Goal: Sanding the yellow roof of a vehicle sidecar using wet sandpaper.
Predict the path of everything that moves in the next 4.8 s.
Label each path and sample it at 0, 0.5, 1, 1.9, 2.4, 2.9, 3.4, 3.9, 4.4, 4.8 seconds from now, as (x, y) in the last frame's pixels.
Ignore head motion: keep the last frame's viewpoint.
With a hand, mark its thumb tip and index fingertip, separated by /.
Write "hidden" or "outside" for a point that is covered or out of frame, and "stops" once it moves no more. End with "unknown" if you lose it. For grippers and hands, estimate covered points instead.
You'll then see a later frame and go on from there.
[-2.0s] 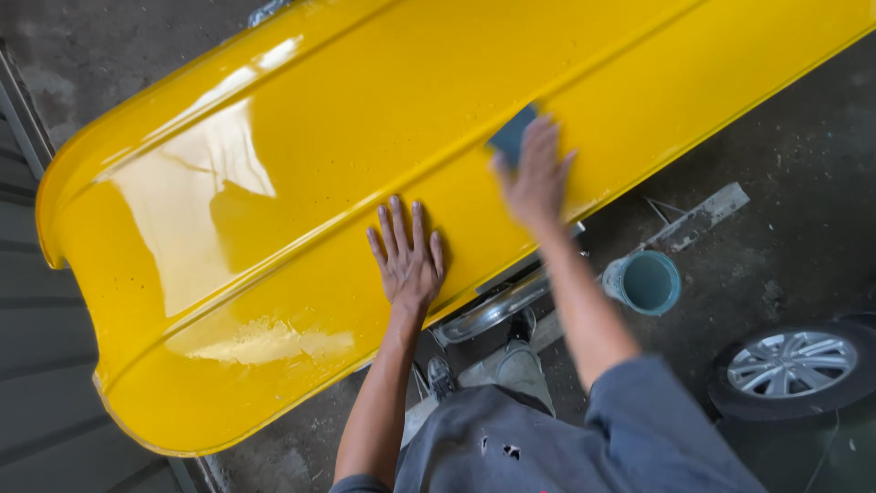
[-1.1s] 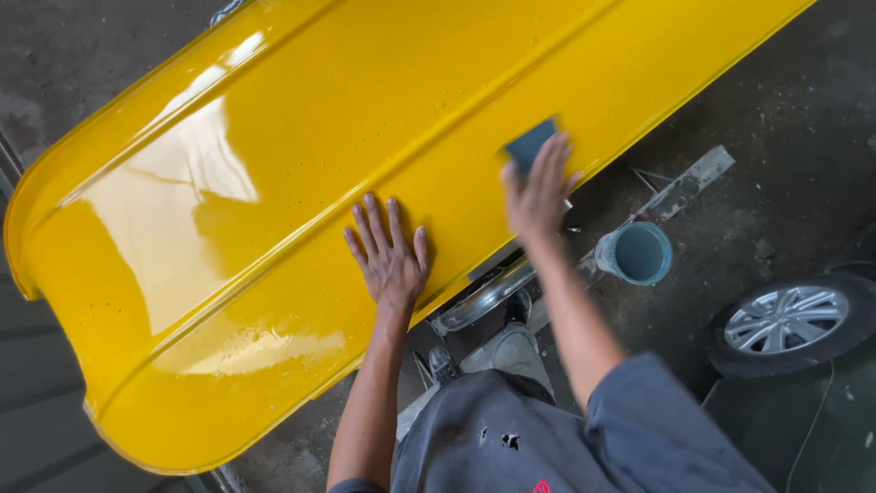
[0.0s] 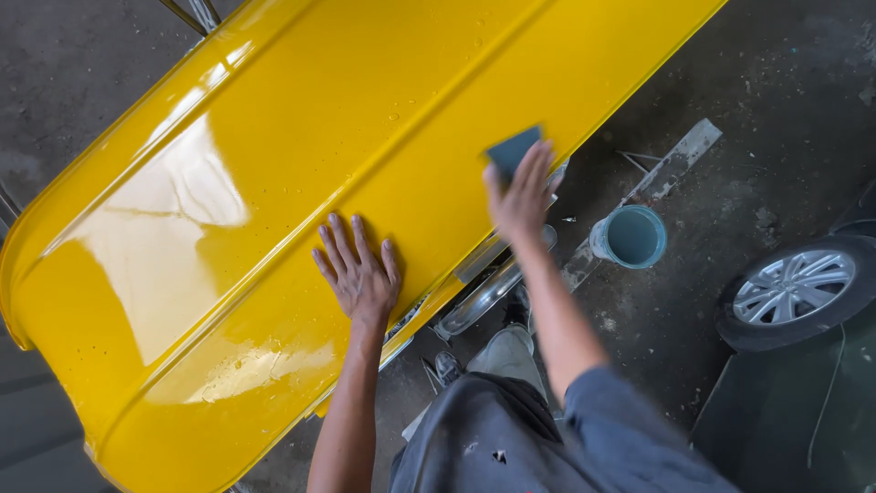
dark teal sandpaper sheet: (517, 153) (541, 123) (531, 98) (555, 116) (552, 86) (549, 61) (527, 67) (534, 57) outside (594, 15)
left hand: (386, 243)/(353, 218) (387, 243)/(350, 219) (383, 240)/(346, 217) (387, 232)/(352, 207) (388, 235)/(353, 211) (382, 239)/(354, 212) (374, 242)/(347, 217) (482, 206)/(445, 191) (486, 79)/(439, 72) (651, 30)/(558, 46)
right hand: (486, 178)/(535, 147) (509, 150)/(555, 118) (499, 129)/(542, 92) (517, 139)/(570, 115) (513, 129)/(554, 85) (511, 121)/(542, 68) (509, 116)/(535, 58) (528, 89)/(542, 33) outside outside

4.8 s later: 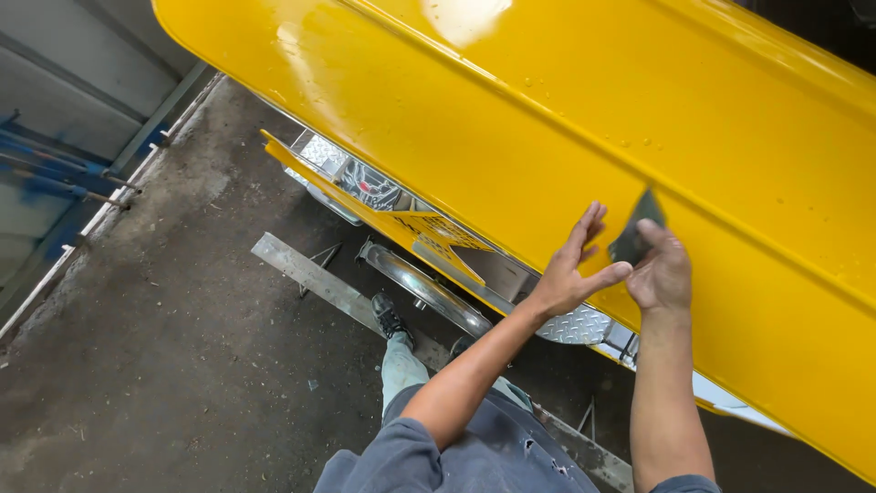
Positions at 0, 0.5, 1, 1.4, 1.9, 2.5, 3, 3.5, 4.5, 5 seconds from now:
dark teal sandpaper sheet: (638, 233) (490, 179) (493, 209) (471, 189) (500, 217) (416, 155) (374, 132) (380, 131) (486, 176) (539, 149)
left hand: (627, 272)/(595, 204) (511, 207)/(479, 178) (508, 208)/(459, 184) (489, 186)/(439, 173) (513, 212)/(461, 197) (456, 162)/(410, 159) (417, 136)/(371, 131) (424, 144)/(377, 136) (488, 176)/(443, 151) (536, 154)/(519, 118)
right hand: (654, 222)/(651, 212) (589, 168)/(608, 152) (573, 152)/(592, 139) (570, 154)/(588, 139) (568, 151)/(588, 135) (538, 171)/(554, 133) (539, 169)/(556, 129) (539, 164)/(557, 125) (546, 159)/(563, 122) (561, 150)/(567, 123)

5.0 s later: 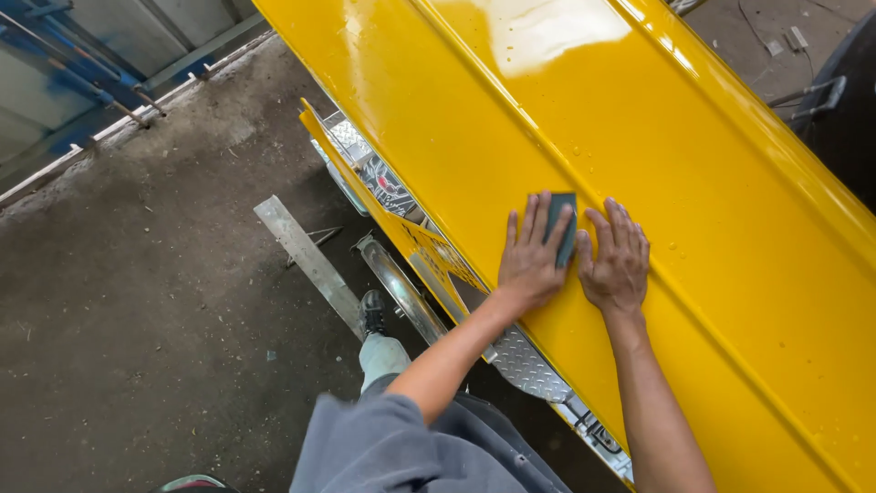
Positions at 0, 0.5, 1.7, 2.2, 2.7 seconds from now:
dark teal sandpaper sheet: (560, 227) (533, 222) (415, 122) stops
left hand: (556, 231)/(551, 193) (535, 214)/(512, 173) (447, 129)/(407, 96) (434, 115)/(389, 79) (432, 119)/(392, 84)
right hand: (581, 236)/(593, 213) (584, 238)/(599, 214) (533, 214)/(537, 187) (489, 153)/(494, 125) (493, 146)/(499, 120)

